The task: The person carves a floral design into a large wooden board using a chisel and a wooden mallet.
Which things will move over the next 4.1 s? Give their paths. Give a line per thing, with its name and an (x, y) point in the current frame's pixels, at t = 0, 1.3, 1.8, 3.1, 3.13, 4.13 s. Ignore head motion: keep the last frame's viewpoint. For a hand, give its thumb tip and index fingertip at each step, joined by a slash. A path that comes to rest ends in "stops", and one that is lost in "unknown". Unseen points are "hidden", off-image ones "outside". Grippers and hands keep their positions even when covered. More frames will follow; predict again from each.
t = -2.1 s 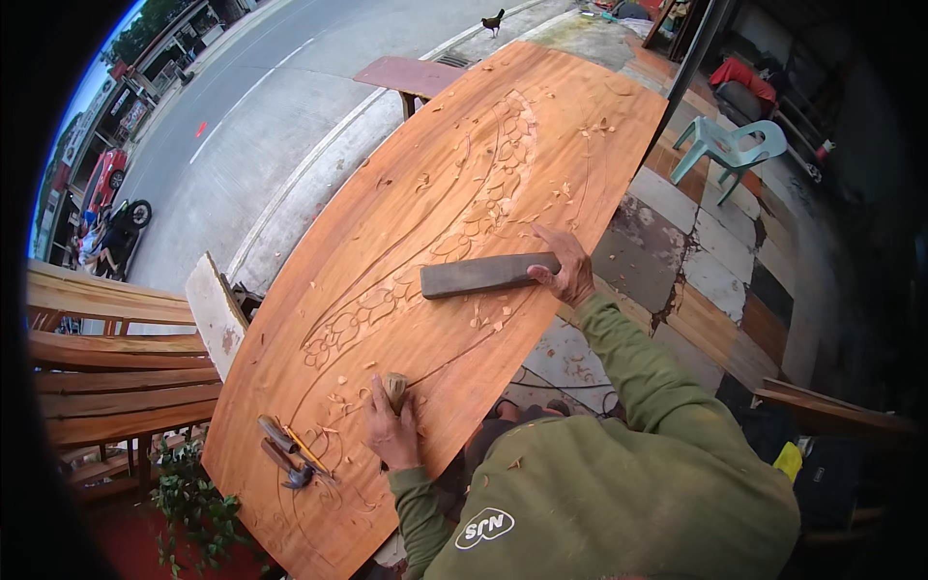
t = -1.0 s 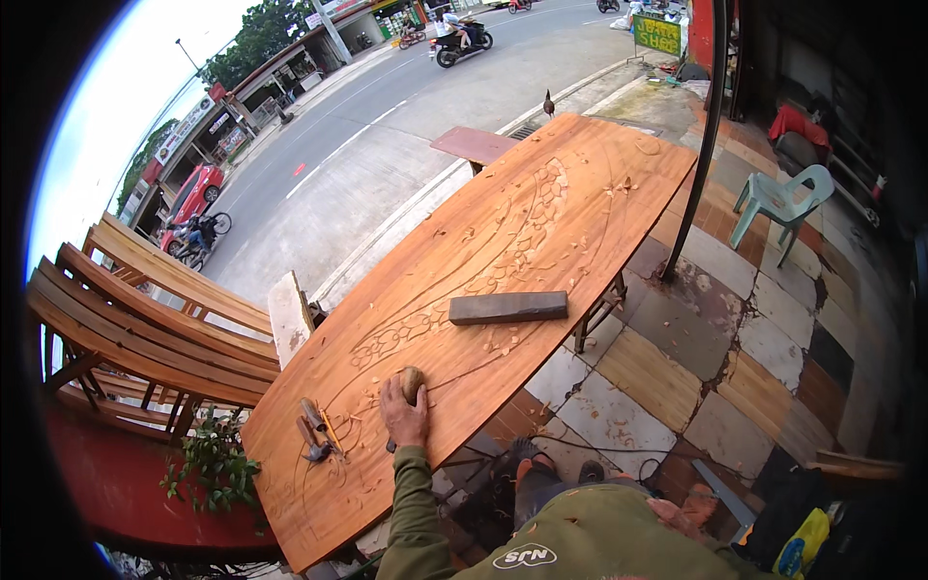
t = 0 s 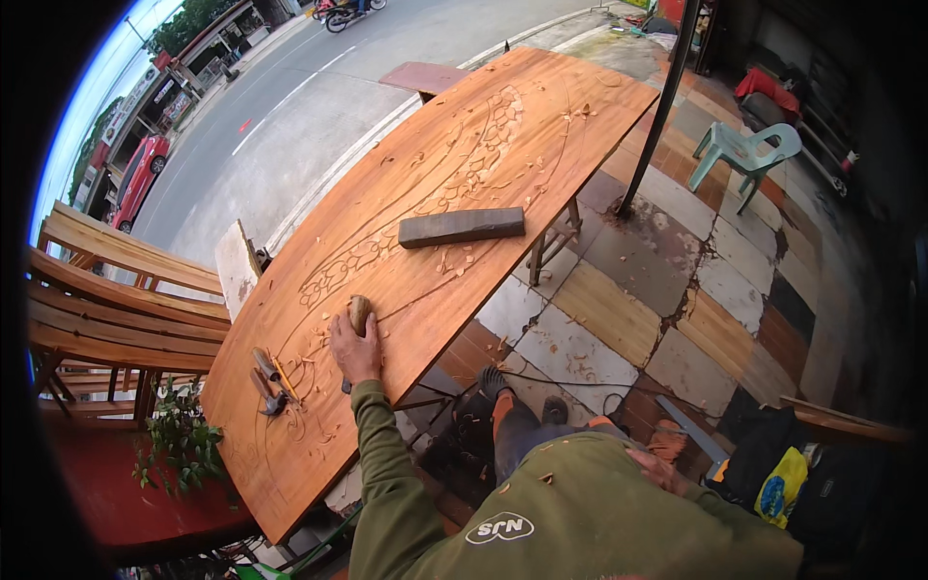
dark wooden block mallet: (461, 226) (456, 225) (650, 154) (608, 76) stops
left hand: (371, 317)/(345, 310) (383, 322)/(362, 300) (484, 193)/(451, 185) (474, 153)/(445, 155) (470, 160)/(442, 164) (678, 330)/(675, 346)
right hand: (639, 475)/(626, 455) (492, 247)/(478, 207) (649, 192)/(651, 184) (620, 97)/(614, 93) (620, 97)/(614, 94) (611, 91)/(606, 90)

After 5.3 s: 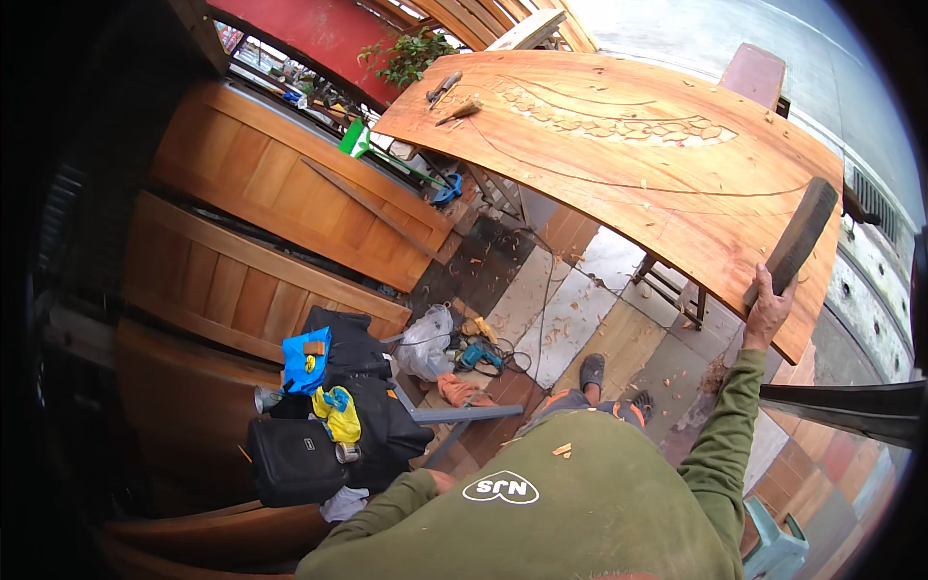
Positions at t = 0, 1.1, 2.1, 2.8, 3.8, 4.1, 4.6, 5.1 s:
dark wooden block mallet: (795, 244) (795, 245) (822, 288) (844, 322) (786, 239) (781, 233) stops
wooden-handled chisel: (460, 113) (460, 113) (460, 113) (460, 113) (478, 97) (554, 101) (586, 139) (588, 87)
left hand: (464, 499)/(469, 494) (470, 495)/(472, 491) (482, 281)/(478, 290) (546, 168)/(534, 145) (485, 100)/(477, 89) (568, 111)/(568, 95) (609, 167)/(624, 143) (596, 93)/(598, 94)
right hand: (764, 266)/(779, 258) (766, 269)/(777, 264) (794, 309)/(796, 310) (801, 308)/(809, 311) (750, 233)/(774, 244) (744, 228)/(768, 239) (736, 222)/(763, 234) (733, 223)/(759, 234)

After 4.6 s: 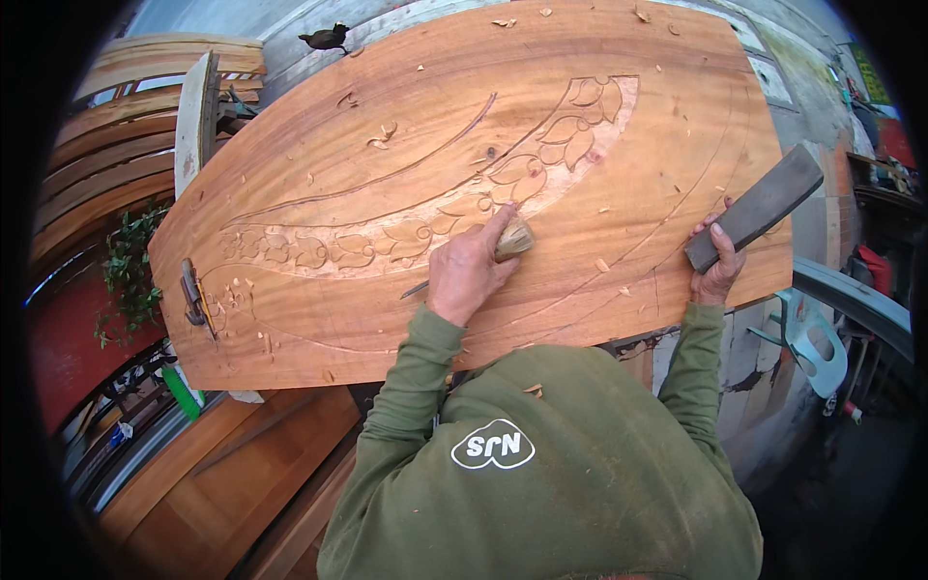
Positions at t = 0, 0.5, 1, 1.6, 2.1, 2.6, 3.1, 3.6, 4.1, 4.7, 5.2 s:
dark wooden block mallet: (757, 210) (756, 211) (757, 207) (694, 20) outside outside outside outside outside outside outside
wooden-handled chisel: (476, 258) (429, 192) (396, 175) (429, 101) (436, 97) (436, 97) (428, 102) (432, 95) (445, 98) (429, 96) (450, 84)
left hand: (524, 256)/(510, 203) (444, 186)/(430, 171) (351, 150)/(353, 140) (401, 61)/(419, 59) (441, 47)/(441, 50) (446, 48)/(445, 55) (423, 53)/(436, 55) (445, 49)/(444, 51) (462, 44)/(460, 56) (436, 45)/(451, 58) (453, 36)/(454, 45)
right hand: (718, 229)/(727, 200) (716, 232)/(724, 203) (710, 228)/(723, 197) (648, 110)/(665, 81) (530, 4)/outside outside (523, 13)/outside (525, 6)/outside (547, 20)/outside (549, 26)/outside unknown

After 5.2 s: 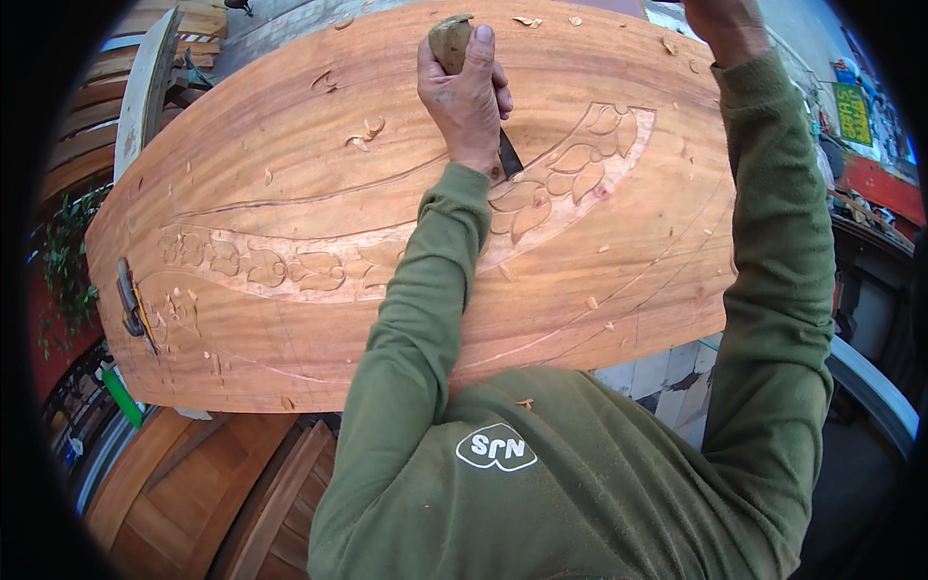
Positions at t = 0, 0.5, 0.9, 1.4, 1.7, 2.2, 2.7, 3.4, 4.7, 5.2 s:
dark wooden block mallet: (578, 5) outside (494, 4) (716, 36) (658, 25) (635, 15) hidden hidden (707, 50) (497, 3)
wooden-handled chisel: (477, 94) (482, 92) (457, 98) (522, 77) (524, 76) (526, 79) (537, 83) (537, 88) (484, 91) (492, 89)
left hand: (484, 31)/(475, 40) (490, 32)/(479, 44) (455, 32)/(458, 39) (534, 6)/(537, 15) (546, 9)/(543, 17) (561, 34)/(542, 40) (572, 39)/(556, 45) (575, 43)/(561, 52) (479, 27)/(478, 38) (506, 28)/(497, 46)

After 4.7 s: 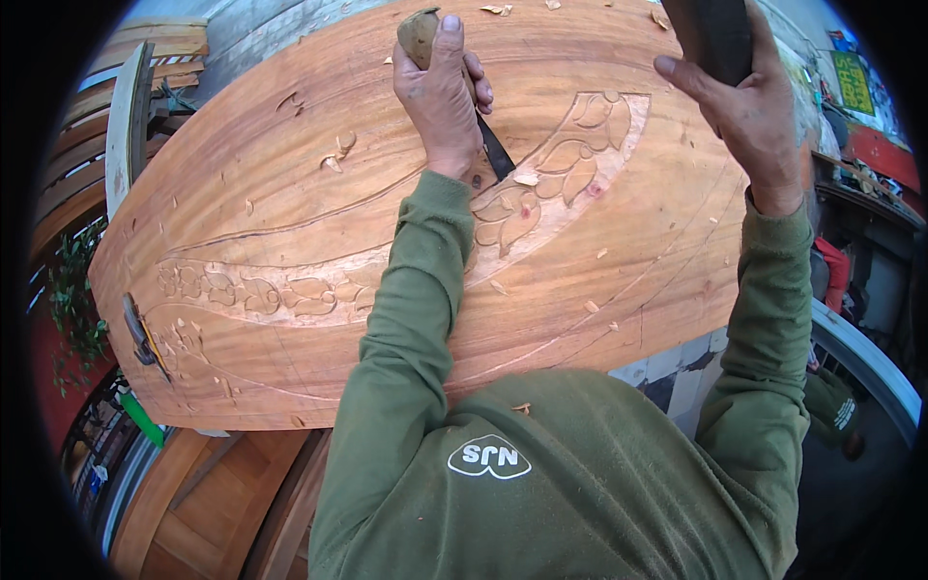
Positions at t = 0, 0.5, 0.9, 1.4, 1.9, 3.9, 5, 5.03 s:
dark wooden block mallet: (708, 29) outside outside outside outside (738, 272) stops
wooden-handled chisel: (458, 94) (468, 91) (476, 91) (481, 88) (453, 95) (502, 255) (514, 345) (501, 338)
left hand: (443, 24)/(447, 36) (475, 21)/(469, 41) (484, 26)/(478, 45) (490, 23)/(492, 40) (455, 26)/(453, 45) (525, 236)/(537, 198) (544, 344)/(572, 317) (531, 330)/(556, 302)
right hand: (658, 55)/outside outside outside (599, 20)/outside unknown

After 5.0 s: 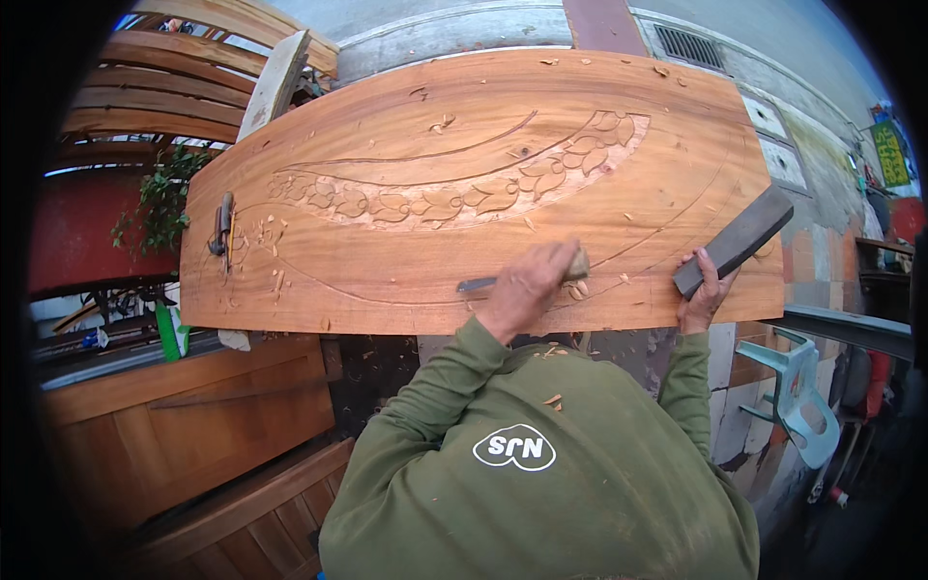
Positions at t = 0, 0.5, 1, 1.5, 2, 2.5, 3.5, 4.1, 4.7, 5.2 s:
dark wooden block mallet: (735, 241) (729, 234) (729, 231) (725, 229) (726, 228) (731, 234) (720, 237) (708, 130) (518, 31) (379, 99)
wooden-handled chisel: (528, 274) (491, 206) (487, 189) (464, 222) (466, 226) (469, 231) (458, 192) (483, 155) (483, 148) (487, 157)
left hand: (554, 276)/(575, 246) (520, 183)/(524, 162) (509, 167)/(512, 153) (487, 195)/(485, 190) (516, 205)/(488, 184) (516, 210)/(493, 185) (457, 178)/(423, 174) (482, 145)/(455, 146) (492, 138)/(463, 140) (498, 145)/(463, 149)
right hand: (702, 251)/(721, 242) (697, 246)/(715, 236) (697, 246)/(713, 234) (694, 246)/(709, 236) (695, 246)/(711, 232) (701, 247)/(716, 236) (694, 262)/(711, 244) (665, 173)/(678, 150) (470, 33)/outside (433, 65)/(381, 75)

